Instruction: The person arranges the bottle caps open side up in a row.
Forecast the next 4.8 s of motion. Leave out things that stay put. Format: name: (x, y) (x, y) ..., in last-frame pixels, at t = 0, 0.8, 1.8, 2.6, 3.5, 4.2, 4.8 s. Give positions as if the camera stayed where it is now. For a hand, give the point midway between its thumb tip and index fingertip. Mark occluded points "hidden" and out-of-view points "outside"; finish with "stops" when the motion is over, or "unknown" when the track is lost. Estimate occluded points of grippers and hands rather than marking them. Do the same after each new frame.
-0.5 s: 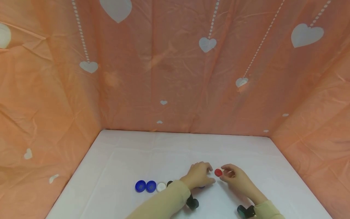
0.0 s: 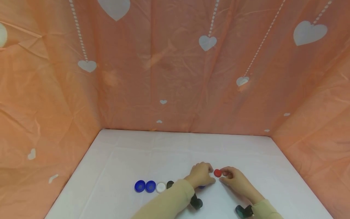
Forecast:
small red bottle cap: (218, 173) (214, 174) (202, 170) (204, 168) (204, 168) (206, 170) (208, 177)
left hand: (212, 177) (210, 176) (199, 173) (201, 171) (202, 169) (204, 170) (206, 181)
right hand: (218, 176) (214, 176) (202, 171) (204, 169) (204, 169) (206, 172) (207, 179)

